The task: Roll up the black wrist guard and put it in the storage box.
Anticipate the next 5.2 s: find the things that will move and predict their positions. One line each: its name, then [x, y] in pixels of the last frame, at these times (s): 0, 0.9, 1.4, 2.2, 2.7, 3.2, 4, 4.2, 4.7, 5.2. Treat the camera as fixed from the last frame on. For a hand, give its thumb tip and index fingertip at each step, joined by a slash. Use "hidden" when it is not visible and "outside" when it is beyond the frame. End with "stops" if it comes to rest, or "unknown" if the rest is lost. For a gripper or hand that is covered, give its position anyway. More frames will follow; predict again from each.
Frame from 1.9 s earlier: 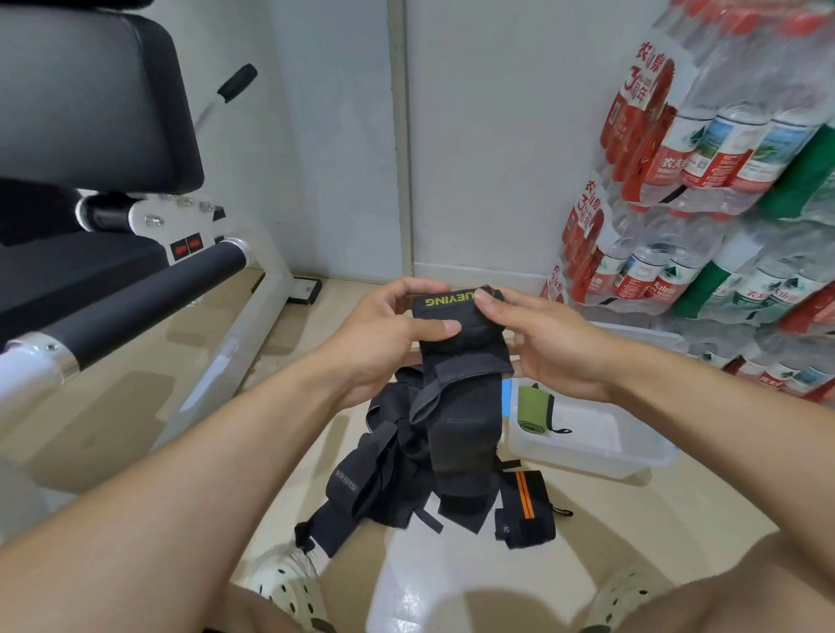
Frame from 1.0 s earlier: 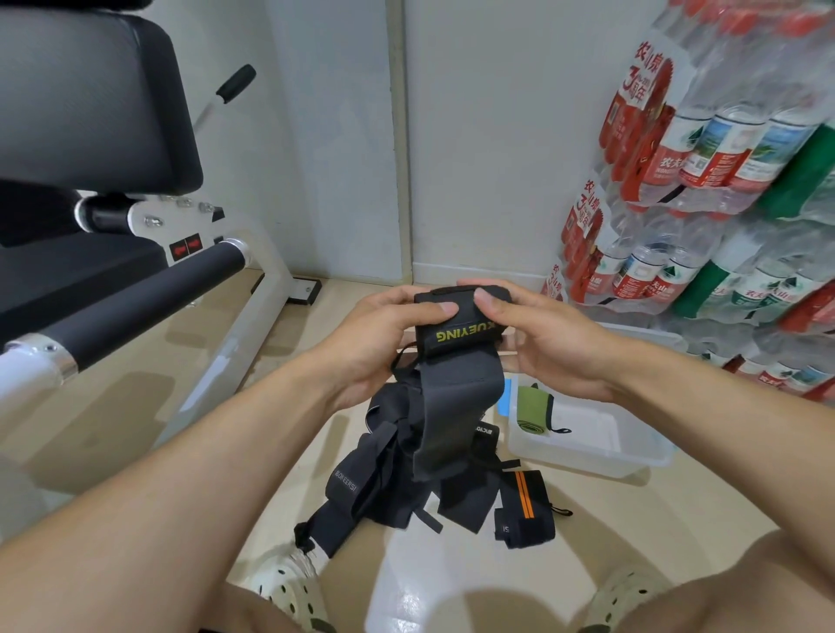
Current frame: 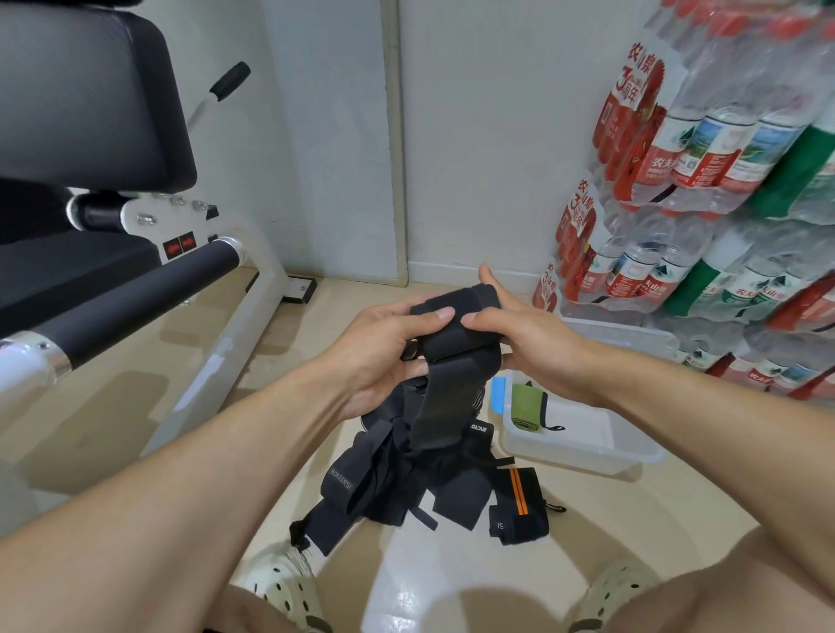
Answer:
black wrist guard with yellow XUEYING logo: [457, 350] [443, 354] [436, 348] [439, 345] [433, 320] [444, 328] [455, 336] [462, 341] [471, 334] [500, 355]
left hand: [453, 315]/[461, 305] [444, 302]/[451, 311] [433, 303]/[439, 305] [441, 308]/[445, 306] [438, 334]/[425, 291] [442, 331]/[441, 290] [449, 336]/[439, 304] [452, 322]/[447, 313] [453, 312]/[452, 325] [498, 379]/[457, 349]
right hand: [460, 316]/[477, 262] [458, 339]/[447, 285] [457, 338]/[447, 288] [457, 328]/[455, 287] [459, 304]/[448, 284] [465, 309]/[449, 304] [464, 321]/[450, 325] [461, 329]/[452, 319] [464, 341]/[458, 312] [491, 346]/[485, 320]

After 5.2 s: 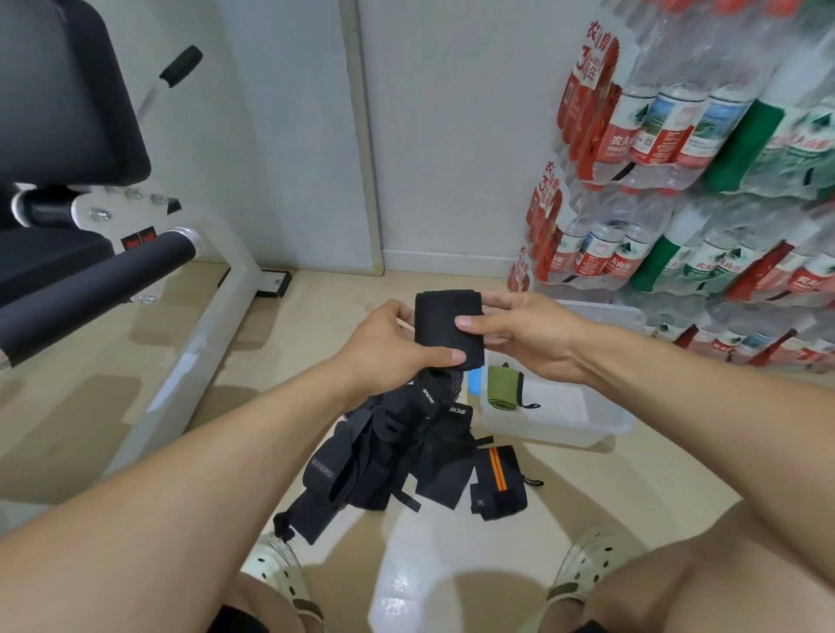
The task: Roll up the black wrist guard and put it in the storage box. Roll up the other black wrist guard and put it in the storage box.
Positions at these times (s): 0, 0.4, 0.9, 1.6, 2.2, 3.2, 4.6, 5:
black wrist guard with yellow XUEYING logo: [449, 329] [504, 337] [563, 366] [540, 390] [528, 390] stops
black wrist guard with white ANCYO logo: hidden hidden hidden hidden hidden [384, 394] [401, 365] [400, 357]
left hand: [463, 358]/[425, 331] [512, 348]/[467, 314] [535, 350]/[498, 311] [493, 363]/[485, 338] [501, 370]/[489, 349] [369, 369]/[372, 348] [376, 364]/[387, 330] [338, 330]/[343, 293]
right hand: [456, 327]/[451, 302] [496, 324]/[498, 308] [544, 356]/[572, 335] [533, 380]/[558, 380] [538, 394]/[539, 393] [397, 420]/[398, 386] [393, 349]/[389, 336] [452, 383]/[444, 375]

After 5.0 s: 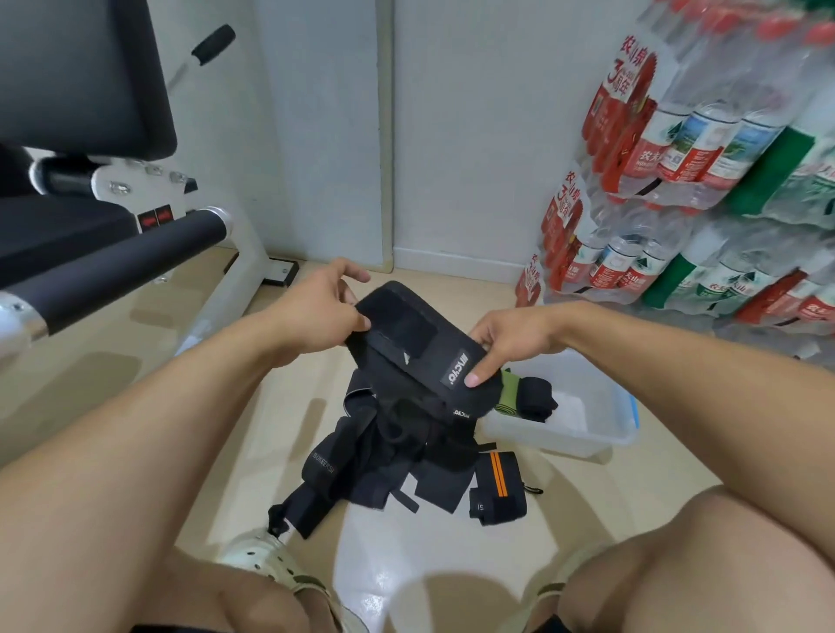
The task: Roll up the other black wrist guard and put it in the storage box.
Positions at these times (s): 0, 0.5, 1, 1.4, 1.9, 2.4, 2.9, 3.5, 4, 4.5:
black wrist guard with white ANCYO logo: [420, 355] [406, 371] [389, 377] [365, 380] [372, 386] [380, 385] [364, 378] [365, 335] [377, 329] [392, 336]
black wrist guard with white ANCYO logo: [447, 470] [447, 470] [447, 470] [447, 470] [447, 470] [444, 458] [436, 454] [445, 321] [450, 349] [474, 337]
left hand: [361, 324]/[368, 287] [349, 358]/[332, 285] [405, 370]/[395, 352] [385, 337]/[367, 339] [382, 347]/[371, 349] [392, 350]/[380, 353] [378, 331]/[365, 335] [361, 269]/[358, 276] [367, 253]/[365, 257] [384, 269]/[383, 252]
right hand: [471, 385]/[461, 377] [464, 369]/[462, 356] [413, 342]/[406, 329] [428, 328]/[429, 320] [452, 422]/[447, 412] [462, 438]/[449, 420] [452, 436]/[447, 425] [467, 299]/[458, 283] [452, 290]/[437, 295] [471, 278]/[461, 263]

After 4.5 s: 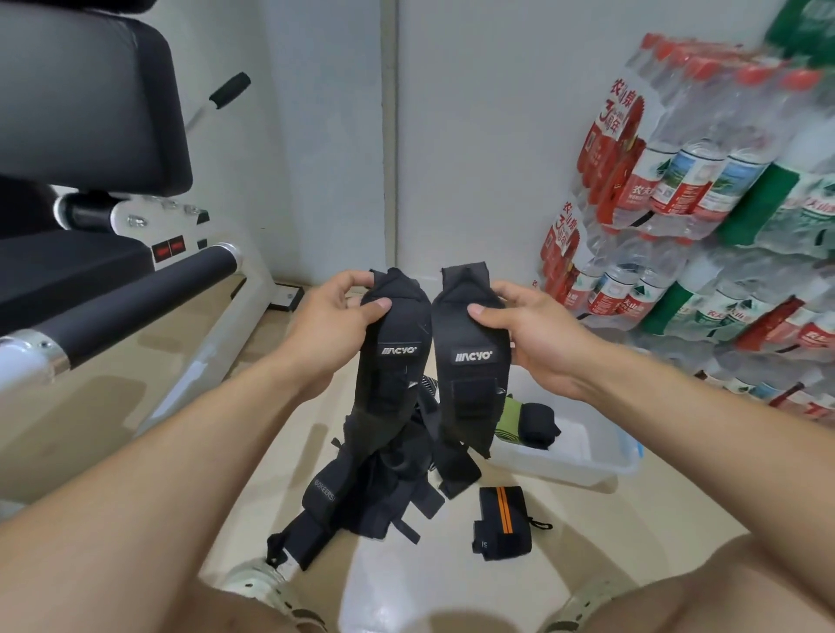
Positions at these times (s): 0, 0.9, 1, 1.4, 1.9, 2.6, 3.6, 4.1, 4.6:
black wrist guard with white ANCYO logo: [393, 365] [410, 358] [410, 363] [416, 369] [421, 385] [438, 396] [432, 348] [440, 327] [405, 343]
black wrist guard with white ANCYO logo: [471, 368] [479, 370] [484, 374] [489, 387] [483, 380] [475, 423] [496, 392] [473, 405] [470, 423]
left hand: [385, 300]/[385, 284] [400, 308]/[407, 265] [403, 310]/[411, 273] [411, 324]/[419, 288] [424, 338]/[442, 308] [447, 356]/[461, 338] [408, 280]/[405, 287] [434, 326]/[426, 332] [379, 291]/[382, 285]
right hand: [469, 309]/[459, 295] [463, 293]/[448, 294] [463, 291]/[450, 299] [457, 300]/[456, 290] [496, 306]/[466, 286] [445, 306]/[447, 296] [456, 333]/[444, 322] [488, 268]/[480, 280] [449, 333]/[453, 334]

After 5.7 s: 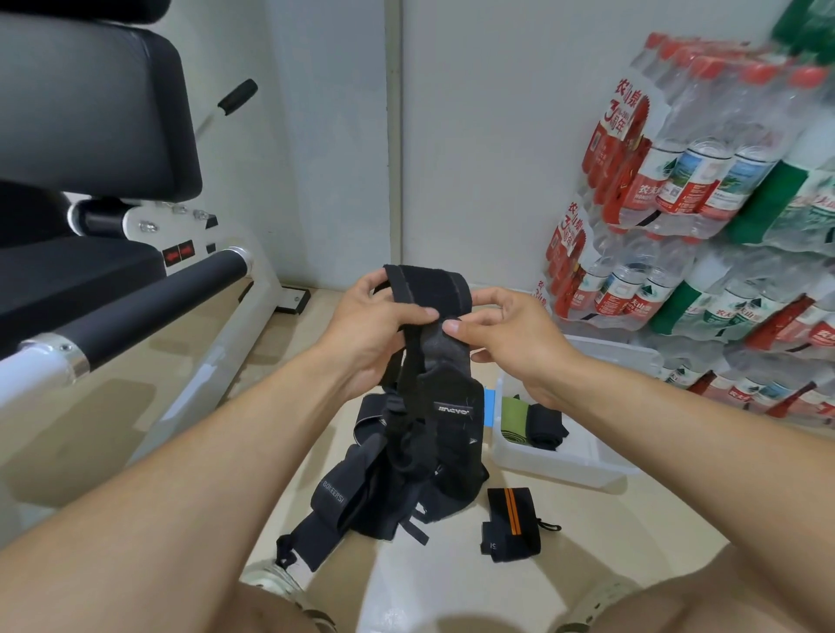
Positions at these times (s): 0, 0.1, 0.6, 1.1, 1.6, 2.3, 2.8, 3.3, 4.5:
black wrist guard with white ANCYO logo: [425, 300] [427, 299] [439, 318] [421, 326] [431, 364] [462, 366] [449, 364] [462, 369] [448, 379]
black wrist guard with white ANCYO logo: [451, 418] [452, 417] [452, 418] [445, 445] [432, 463] [462, 495] [454, 494] stops
left hand: [432, 318]/[411, 276] [434, 335]/[407, 274] [434, 343]/[391, 272] [410, 286]/[361, 261] [445, 308]/[441, 264] [473, 352]/[471, 303] [445, 295]/[465, 298] [445, 296]/[474, 318] [449, 312]/[450, 312]
right hand: [447, 321]/[455, 304] [445, 322]/[454, 304] [449, 333]/[452, 322] [438, 373]/[437, 358] [475, 306]/[452, 315] [465, 304]/[462, 320] [469, 307]/[467, 296] [465, 289]/[487, 280] [475, 321]/[454, 300]

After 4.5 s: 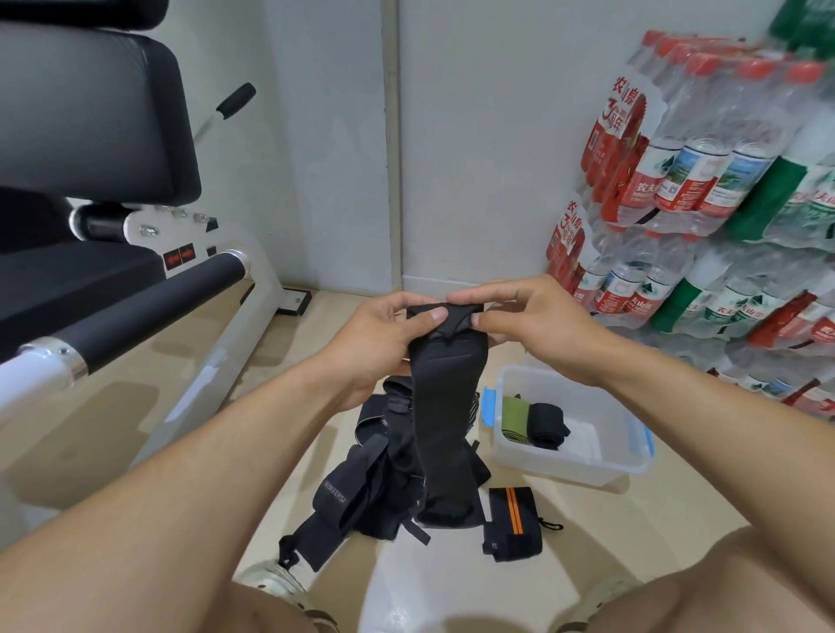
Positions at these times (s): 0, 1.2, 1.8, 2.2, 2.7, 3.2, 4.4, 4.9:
black wrist guard with white ANCYO logo: [445, 378] [438, 375] [457, 370] [449, 370] [453, 367] [451, 368] [461, 359] [454, 359]
left hand: [446, 312]/[447, 312] [440, 321]/[431, 298] [451, 300]/[458, 313] [448, 317]/[447, 303] [449, 331]/[443, 302] [446, 319]/[442, 308] [449, 298]/[457, 318] [447, 327]/[443, 306]
right hand: [471, 321]/[450, 300] [458, 339]/[448, 296] [462, 313]/[459, 292] [467, 330]/[459, 302] [465, 329]/[462, 300] [465, 335]/[463, 307] [469, 330]/[466, 300] [465, 337]/[459, 301]

